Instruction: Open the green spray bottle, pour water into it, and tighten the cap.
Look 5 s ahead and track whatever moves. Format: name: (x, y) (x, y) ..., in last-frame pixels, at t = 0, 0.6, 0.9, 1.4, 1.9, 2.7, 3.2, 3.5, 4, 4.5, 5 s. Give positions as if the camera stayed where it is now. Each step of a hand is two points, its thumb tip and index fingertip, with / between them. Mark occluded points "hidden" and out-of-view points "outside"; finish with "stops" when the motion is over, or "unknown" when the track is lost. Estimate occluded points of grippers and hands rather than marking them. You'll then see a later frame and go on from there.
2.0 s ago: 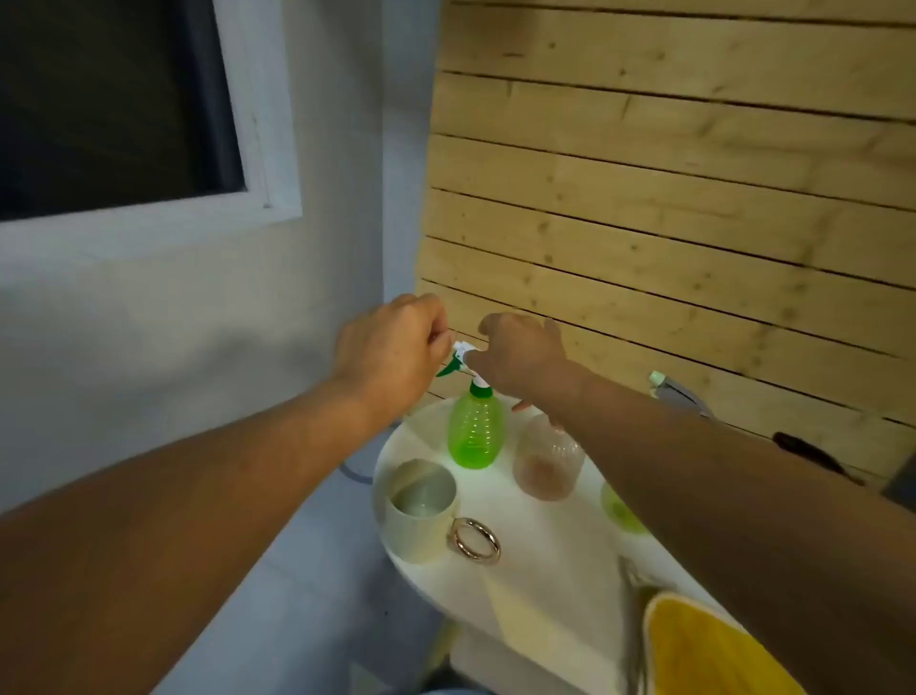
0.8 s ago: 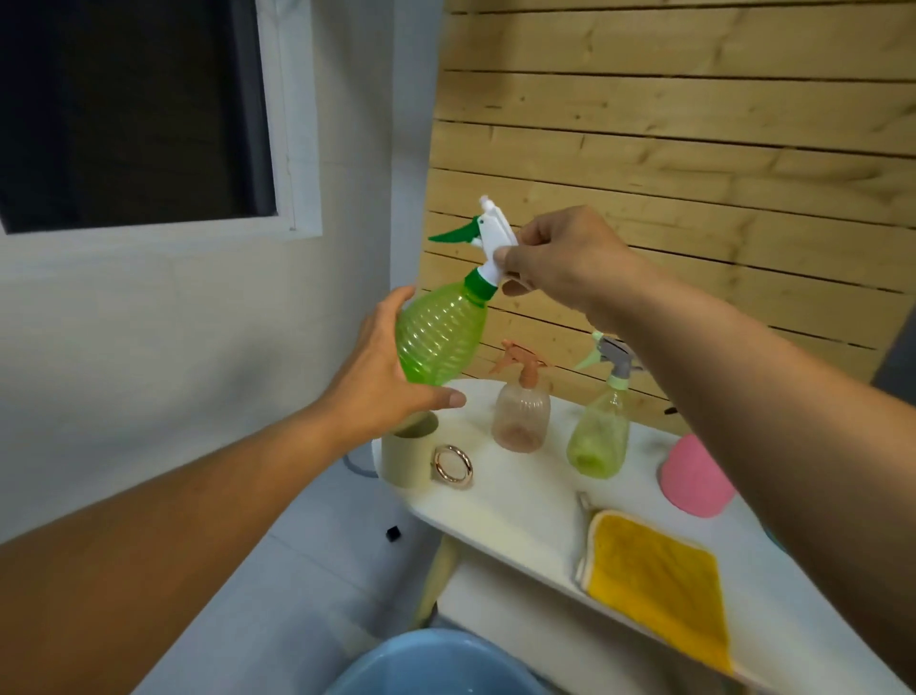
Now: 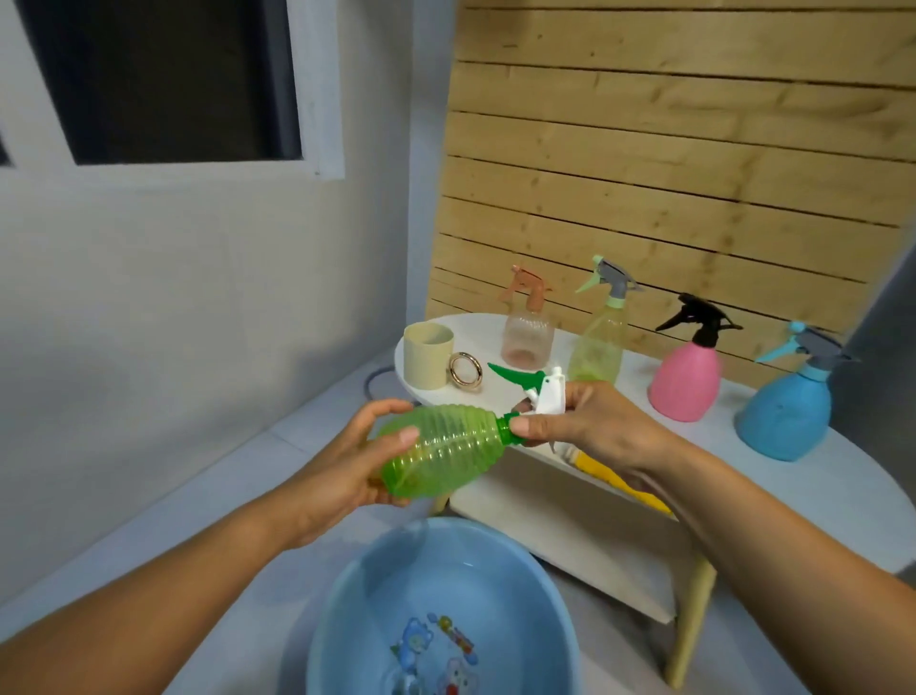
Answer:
green ribbed bottle: (442, 449) (447, 463) (450, 449) (410, 438) (409, 451) (391, 450) (363, 510) (368, 539) (385, 556) (374, 564) (385, 567)
white and green spray head: (545, 397) (553, 414) (547, 405) (601, 374) (593, 415) (575, 418) (560, 420) stops
cream mug with gold ring handle: (428, 355) (428, 355) (428, 355) (428, 355) (428, 355) (427, 352) (408, 445) (450, 547) (481, 603) (464, 605) (471, 522)
left hand: (427, 432)/(423, 411) (419, 422)/(444, 484) (445, 463)/(442, 427) (400, 417)/(413, 447) (416, 489)/(416, 450) (409, 490)/(389, 432) (376, 562)/(358, 492) (380, 589)/(362, 520) (401, 601)/(384, 529) (377, 615)/(370, 536) (395, 626)/(383, 538)
right hand: (515, 430)/(518, 423) (523, 450)/(525, 424) (514, 428)/(523, 425) (575, 383)/(582, 378) (584, 405)/(606, 413) (458, 349)/(462, 367) (441, 436)/(457, 460) (478, 531)/(487, 551) (504, 615)/(491, 606) (488, 589)/(498, 610) (495, 499)/(526, 520)

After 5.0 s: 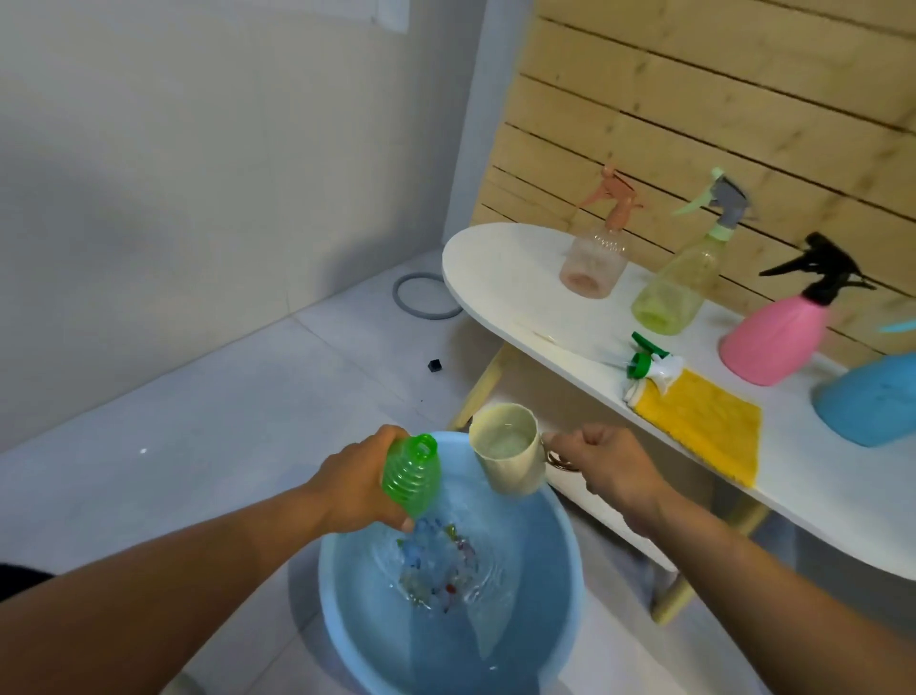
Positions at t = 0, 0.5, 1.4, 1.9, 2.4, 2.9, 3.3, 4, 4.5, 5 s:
green ribbed bottle: (411, 474) (433, 470) (453, 468) (456, 466) (457, 466) (458, 465) (459, 465) (455, 462) (421, 461) (413, 463)
cream mug with gold ring handle: (508, 447) (509, 419) (521, 410) (527, 404) (529, 401) (527, 395) (523, 392) (502, 387) (484, 469) (485, 507)
left hand: (416, 532)/(411, 446) (442, 525)/(436, 433) (465, 524)/(453, 432) (468, 523)/(455, 431) (469, 524)/(455, 432) (469, 523)/(457, 433) (473, 521)/(458, 428) (466, 513)/(456, 424) (428, 506)/(416, 433) (419, 503)/(411, 437)
right hand: (541, 430)/(573, 457) (551, 393)/(580, 422) (559, 387)/(591, 412) (563, 383)/(595, 403) (563, 380)/(593, 396) (560, 379)/(590, 393) (551, 386)/(587, 398) (532, 389)/(559, 398) (510, 467)/(518, 488) (504, 524)/(495, 524)

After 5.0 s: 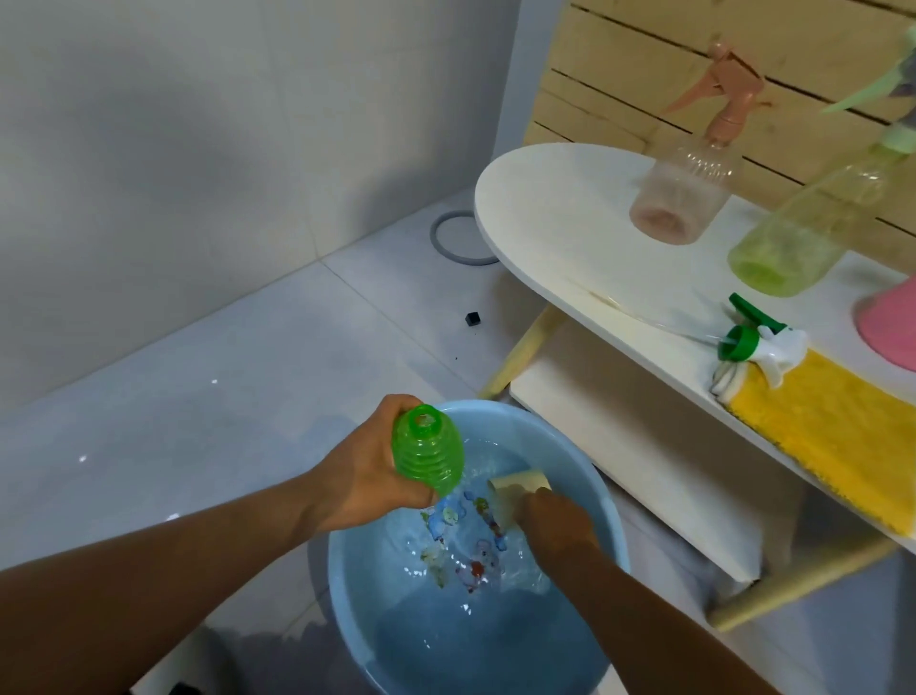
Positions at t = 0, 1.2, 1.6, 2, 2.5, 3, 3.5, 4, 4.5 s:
green ribbed bottle: (428, 450) (439, 454) (453, 457) (458, 457) (458, 456) (466, 457) (474, 457) stops
cream mug with gold ring handle: (517, 496) (532, 404) (535, 405) (539, 402) (538, 394) (552, 384) (554, 382) (545, 373) (534, 365)
left hand: (433, 500)/(427, 418) (457, 520)/(445, 409) (471, 519)/(458, 410) (478, 521)/(462, 408) (477, 520)/(460, 406) (485, 524)/(467, 409) (492, 524)/(477, 409) (497, 519)/(479, 405) (496, 518)/(482, 407)
right hand: (539, 511)/(529, 507) (590, 377)/(624, 417) (596, 377)/(636, 414) (597, 376)/(641, 415) (598, 371)/(644, 403) (616, 363)/(659, 389) (613, 366)/(657, 388) (593, 380)/(642, 393) (576, 393)/(625, 412)

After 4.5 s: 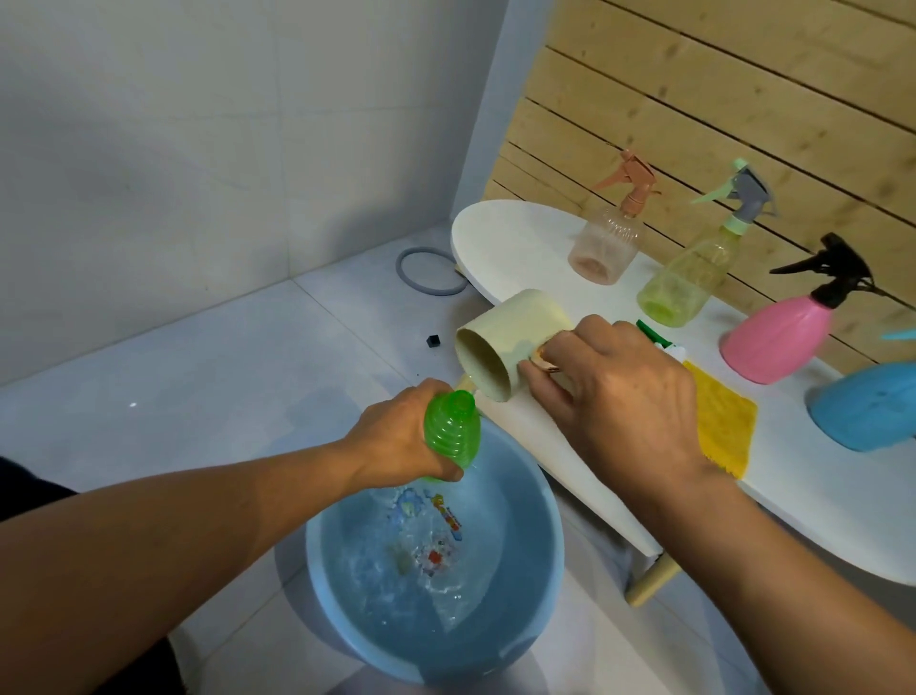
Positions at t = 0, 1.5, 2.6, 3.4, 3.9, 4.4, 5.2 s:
green ribbed bottle: (452, 430) (405, 434) (442, 435) (443, 432) (444, 434) (450, 435) (454, 433)
cream mug with gold ring handle: (508, 342) (456, 489) (498, 380) (508, 374) (513, 370) stops
left hand: (467, 476)/(456, 393) (419, 477)/(410, 410) (458, 482)/(447, 398) (457, 477)/(445, 396) (460, 479)/(447, 400) (465, 480)/(453, 400) (471, 479)/(456, 396)
right hand: (535, 360)/(565, 374) (481, 480)/(492, 501) (544, 357)/(567, 385) (551, 355)/(579, 384) (556, 353)/(585, 379) (560, 351)/(588, 374) (557, 352)/(582, 371)

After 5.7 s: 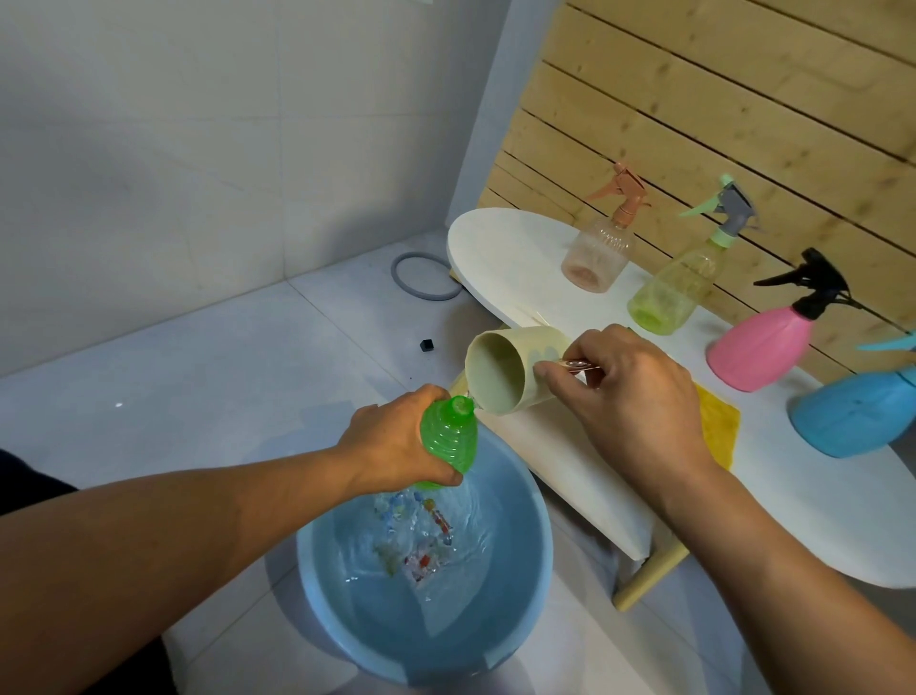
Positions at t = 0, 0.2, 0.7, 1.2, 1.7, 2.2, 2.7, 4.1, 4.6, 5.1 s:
green ribbed bottle: (449, 434) (449, 432) (445, 430) (445, 416) (464, 399) (462, 371) (465, 370) (466, 393) (472, 394) (477, 401)
white and green spray head: (643, 343) (643, 343) (643, 343) (643, 343) (643, 343) hidden hidden (636, 205) (510, 309) (490, 335)
cream mug with gold ring handle: (512, 370) (517, 367) (539, 373) (538, 345) (530, 204) (490, 241) stops
left hand: (464, 481)/(452, 402) (465, 480)/(453, 399) (462, 474)/(449, 395) (466, 458)/(453, 383) (477, 442)/(472, 370) (479, 413)/(470, 343) (485, 409)/(473, 342) (487, 437)/(474, 365) (497, 438)/(487, 363) (496, 439)/(493, 365)
right hand: (548, 359)/(572, 377) (556, 354)/(581, 378) (563, 380)/(587, 393) (564, 363)/(588, 384) (589, 204)/(577, 231) (533, 236)/(525, 259) (530, 230)/(533, 261) (593, 229)/(636, 200) (489, 345)/(508, 293) (502, 373)/(488, 316)

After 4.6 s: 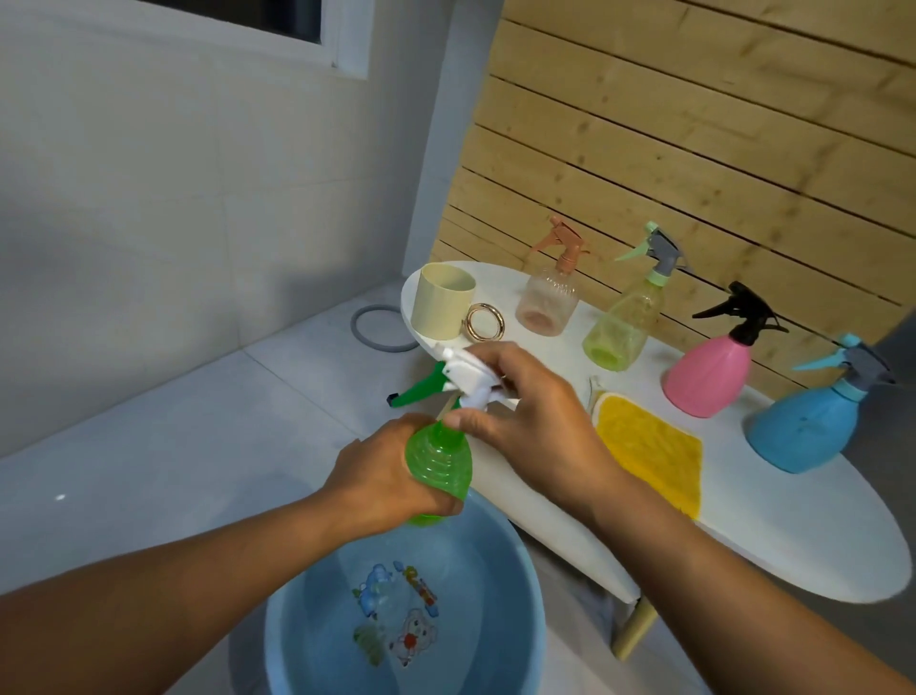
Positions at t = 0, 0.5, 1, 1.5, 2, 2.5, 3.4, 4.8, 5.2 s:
green ribbed bottle: (438, 464) (443, 471) (445, 470) (482, 410) (557, 356) (569, 362) (570, 373) (569, 220) (507, 228)
white and green spray head: (464, 378) (449, 404) (463, 388) (500, 330) (567, 274) (581, 294) (590, 296) (596, 122) (519, 152)
left hand: (468, 509)/(450, 429) (467, 509)/(456, 430) (473, 507)/(458, 435) (515, 446)/(482, 373) (591, 377)/(547, 320) (607, 380)/(549, 323) (599, 394)/(551, 334) (596, 247)/(571, 195) (519, 241)/(498, 229)
right hand: (447, 419)/(460, 364) (464, 442)/(443, 387) (436, 429)/(467, 418) (483, 367)/(498, 366) (563, 303)/(578, 303) (574, 321)/(590, 325) (578, 316)/(607, 335) (604, 123)/(615, 124) (522, 155)/(532, 157)

